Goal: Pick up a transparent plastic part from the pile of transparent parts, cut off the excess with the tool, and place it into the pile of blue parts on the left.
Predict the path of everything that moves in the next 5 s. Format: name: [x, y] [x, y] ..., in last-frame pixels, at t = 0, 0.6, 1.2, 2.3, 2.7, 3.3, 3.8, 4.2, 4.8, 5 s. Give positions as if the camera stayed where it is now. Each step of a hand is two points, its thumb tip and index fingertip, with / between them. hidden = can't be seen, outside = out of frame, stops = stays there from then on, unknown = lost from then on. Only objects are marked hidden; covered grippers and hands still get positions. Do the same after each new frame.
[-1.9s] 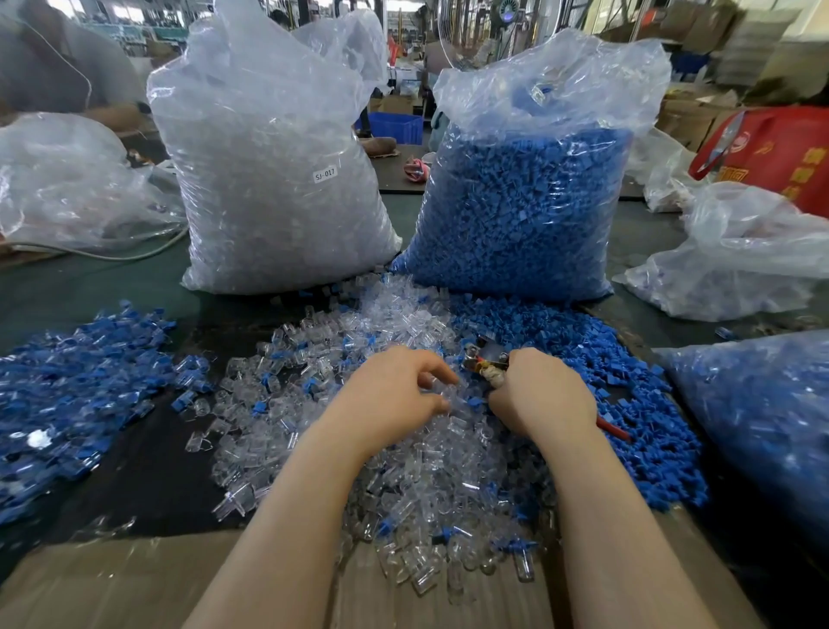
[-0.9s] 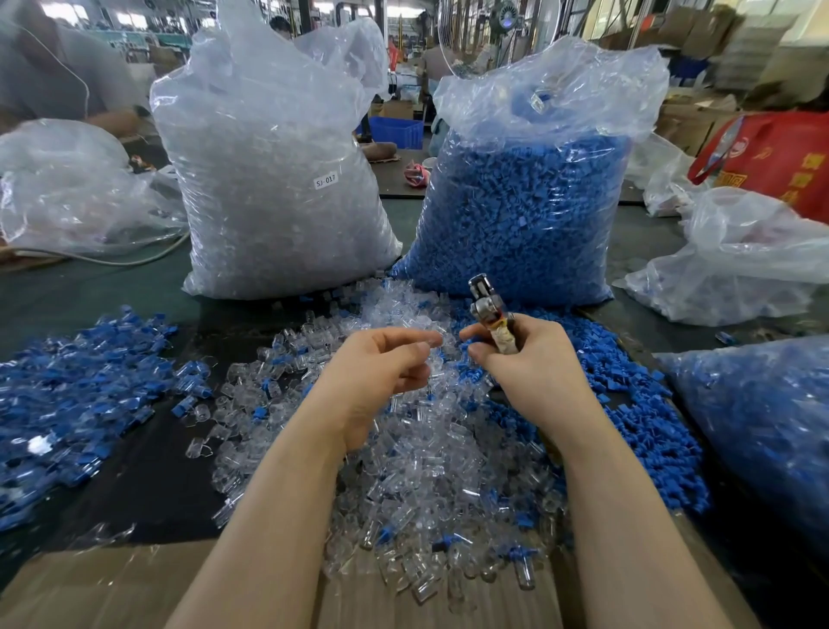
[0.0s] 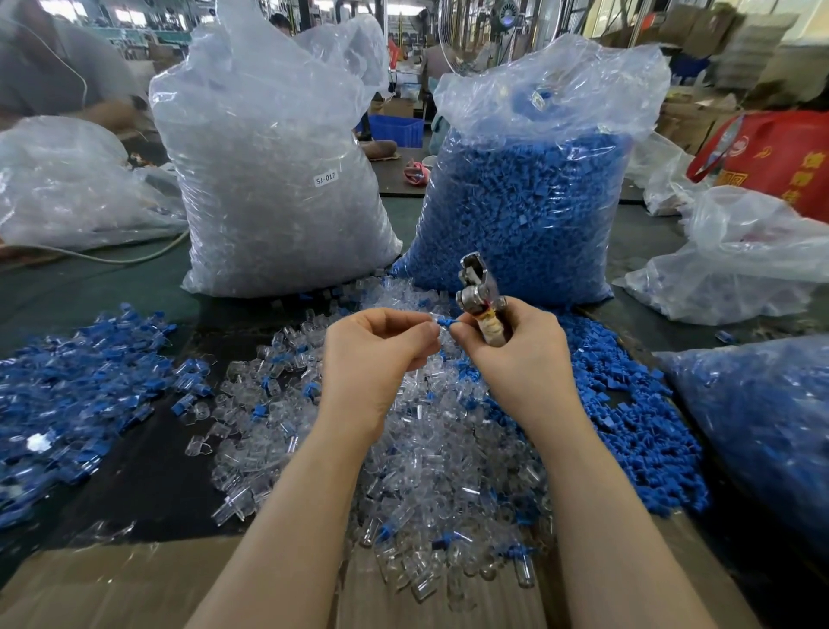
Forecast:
red-handled cutting pliers: [482, 302] [477, 301] [457, 330] [452, 332] [498, 339] [500, 378] [493, 376] [492, 375] [498, 335] [497, 320]
transparent plastic part: hidden hidden hidden hidden hidden hidden hidden [413, 384] [421, 355] [431, 346]
small blue plastic insert: [446, 322] [445, 319] [429, 305] [424, 308] hidden hidden hidden hidden hidden hidden
left hand: [435, 329]/[432, 324] [446, 326]/[441, 325] [422, 310]/[423, 307] [415, 315]/[417, 313] unknown
right hand: [451, 322]/[463, 327] [452, 330]/[450, 331] [443, 355]/[449, 351] [446, 355]/[445, 360] [497, 358]/[506, 368] [510, 400]/[522, 396] [503, 391]/[516, 387] [504, 390]/[515, 391] [490, 359]/[502, 366] [483, 349]/[490, 353]

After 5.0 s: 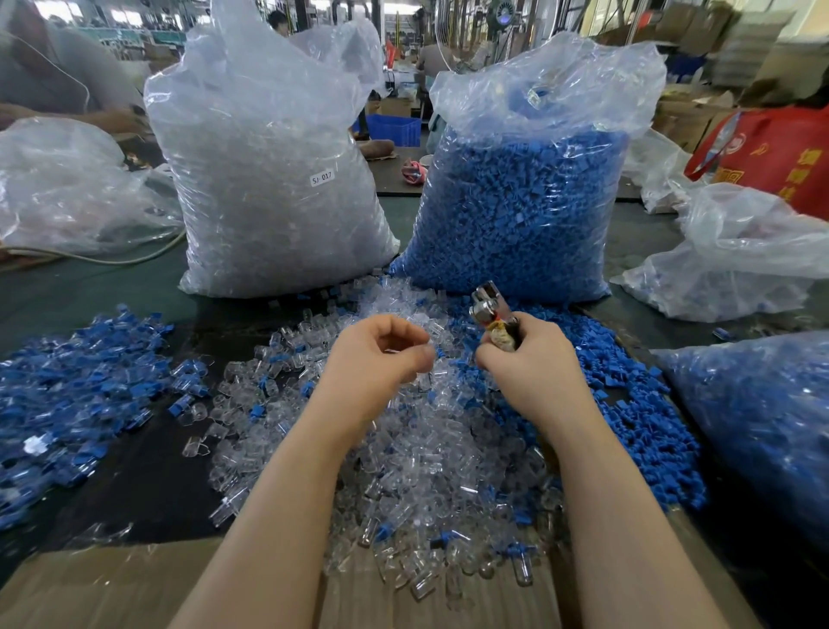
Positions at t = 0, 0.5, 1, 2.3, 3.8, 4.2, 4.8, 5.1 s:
red-handled cutting pliers: [495, 319] [488, 312] [475, 312] [462, 329] [497, 333] [510, 352] [498, 372] [496, 366]
transparent plastic part: [429, 345] [431, 335] [425, 321] [422, 317] [209, 314] hidden hidden hidden
small blue plastic insert: hidden hidden [446, 335] [426, 311] [205, 310] hidden hidden hidden
left hand: [433, 354]/[428, 343] [440, 347]/[435, 325] [431, 325]/[422, 325] [424, 322]/[420, 315] [213, 313]/[215, 309] [111, 355]/[107, 343] [418, 391]/[406, 380] [405, 396]/[405, 392]
right hand: [481, 348]/[489, 351] [468, 343]/[474, 350] [455, 339]/[462, 349] [448, 346]/[469, 357] [496, 347]/[509, 363] [517, 386]/[526, 385] [508, 393]/[520, 387] [509, 384]/[520, 382]

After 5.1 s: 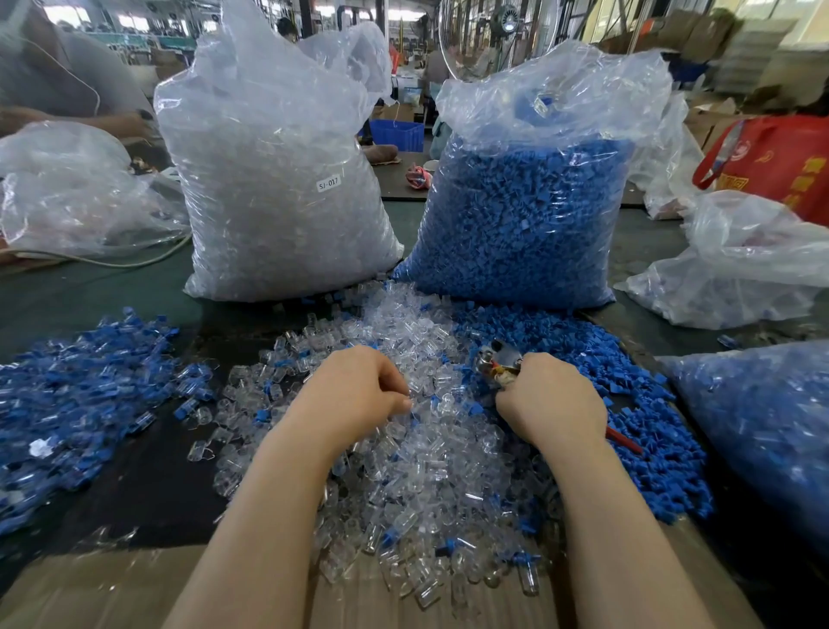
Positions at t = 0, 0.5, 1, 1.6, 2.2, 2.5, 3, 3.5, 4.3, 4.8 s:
red-handled cutting pliers: [500, 372] [506, 329] [503, 309] [492, 309] [487, 308] [485, 309] [480, 309] [470, 333] [464, 334] [507, 337]
transparent plastic part: [407, 398] [411, 357] [429, 322] [419, 317] [434, 322] [438, 325] [440, 324] [437, 317] [435, 318] hidden
small blue plastic insert: hidden hidden [461, 328] [449, 323] [445, 321] [447, 321] [446, 319] [440, 308] [439, 310] hidden
left hand: [409, 402]/[409, 398] [406, 357]/[419, 347] [434, 323]/[427, 326] [420, 321]/[421, 328] [437, 333]/[431, 327] [449, 329]/[442, 328] [448, 325]/[444, 323] [437, 320]/[437, 318] [431, 322]/[431, 318] unknown
right hand: [513, 391]/[524, 388] [485, 344]/[500, 347] [469, 328]/[469, 325] [458, 321]/[469, 332] [452, 322]/[467, 332] [453, 323]/[467, 330] [458, 327]/[460, 332] [451, 353]/[469, 360] [458, 356]/[465, 367] [505, 354]/[520, 369]

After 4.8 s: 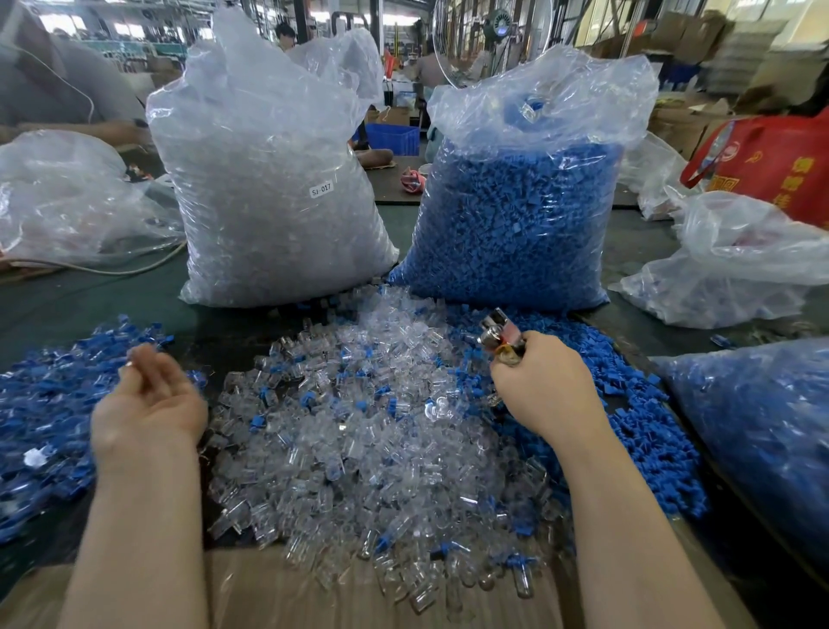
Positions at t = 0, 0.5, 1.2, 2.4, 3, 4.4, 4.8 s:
red-handled cutting pliers: [501, 340] [496, 382] [500, 368] [487, 312] [484, 312] [460, 338] [479, 337]
transparent plastic part: hidden hidden [403, 404] [424, 331] [432, 324] [431, 324] [261, 302]
small blue plastic insert: hidden hidden hidden [440, 330] [442, 321] [435, 316] [262, 297]
right hand: [499, 357]/[514, 371] [507, 403]/[519, 403] [509, 389]/[517, 388] [443, 329]/[455, 330] [445, 325]/[451, 324] [461, 362]/[465, 368] [470, 349]/[485, 363]

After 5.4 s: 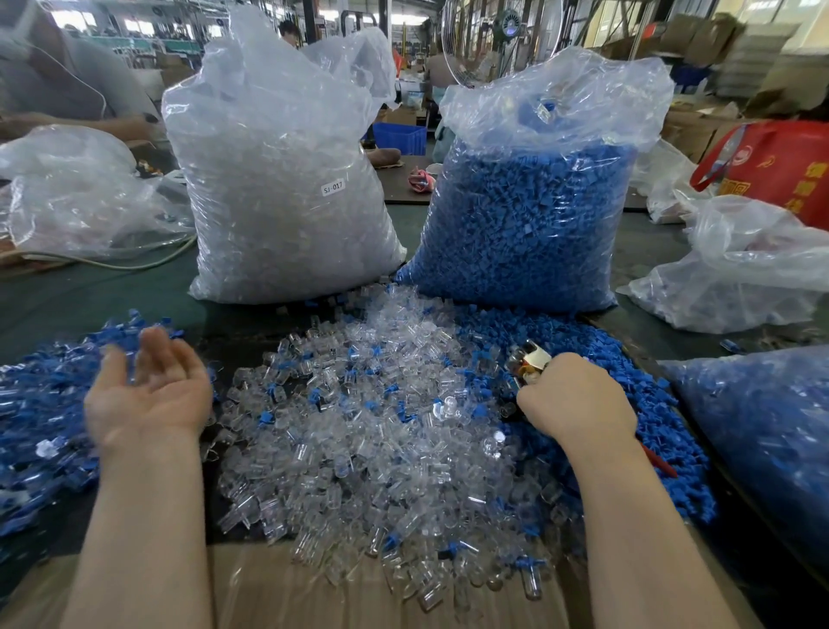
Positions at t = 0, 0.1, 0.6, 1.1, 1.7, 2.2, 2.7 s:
red-handled cutting pliers: [528, 364] [528, 378] [506, 384] [514, 344] [518, 323] [504, 317] [499, 313]
transparent plastic part: hidden hidden hidden [396, 394] [421, 344] [438, 330] [447, 326]
left hand: [123, 336]/[141, 324] [204, 297]/[219, 298] [418, 444]/[422, 380] [408, 405]/[397, 390] [430, 357]/[425, 331] [442, 337]/[431, 331] [453, 336]/[448, 326]
right hand: [533, 393]/[547, 397] [537, 403]/[548, 409] [518, 400]/[526, 395] [495, 357]/[512, 361] [487, 338]/[498, 338] [462, 334]/[476, 338] [458, 326]/[474, 334]

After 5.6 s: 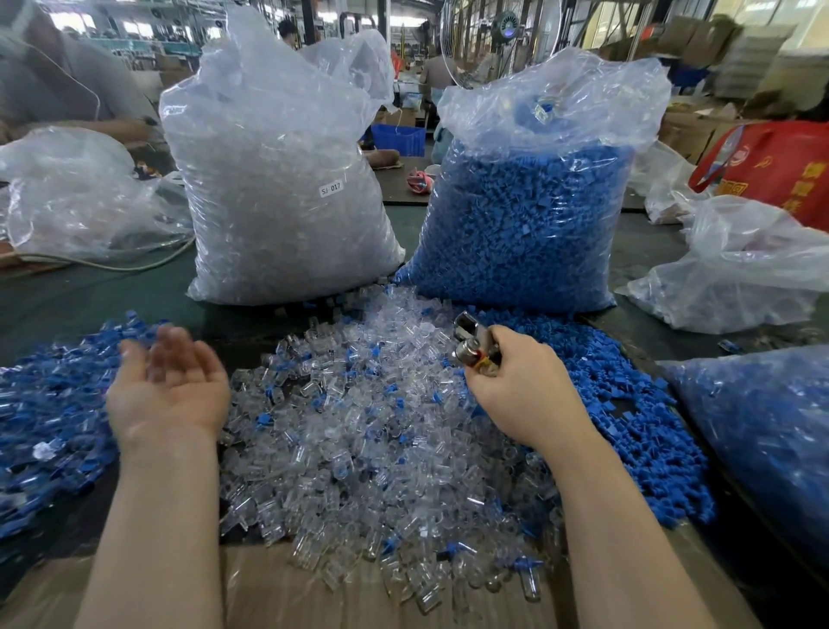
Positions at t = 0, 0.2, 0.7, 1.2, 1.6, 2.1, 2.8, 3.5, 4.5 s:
red-handled cutting pliers: [475, 348] [468, 350] [440, 350] [545, 342] [504, 358] [481, 337] [464, 325] [457, 330] [475, 315]
transparent plastic part: hidden hidden hidden hidden hidden [401, 376] [445, 364] [445, 360] [451, 355]
left hand: [131, 334]/[151, 329] [358, 288]/[366, 304] [437, 333]/[427, 351] [374, 384]/[346, 359] [381, 391]/[371, 360] [410, 379]/[412, 363] [451, 372]/[455, 369] [446, 359]/[448, 360] [450, 361]/[458, 346]
right hand: [465, 365]/[486, 370] [459, 362]/[478, 370] [467, 383]/[466, 349] [551, 390]/[595, 375] [519, 395]/[529, 397] [475, 369]/[482, 372] [452, 368]/[457, 368] [444, 370]/[448, 367] [458, 366]/[466, 357]

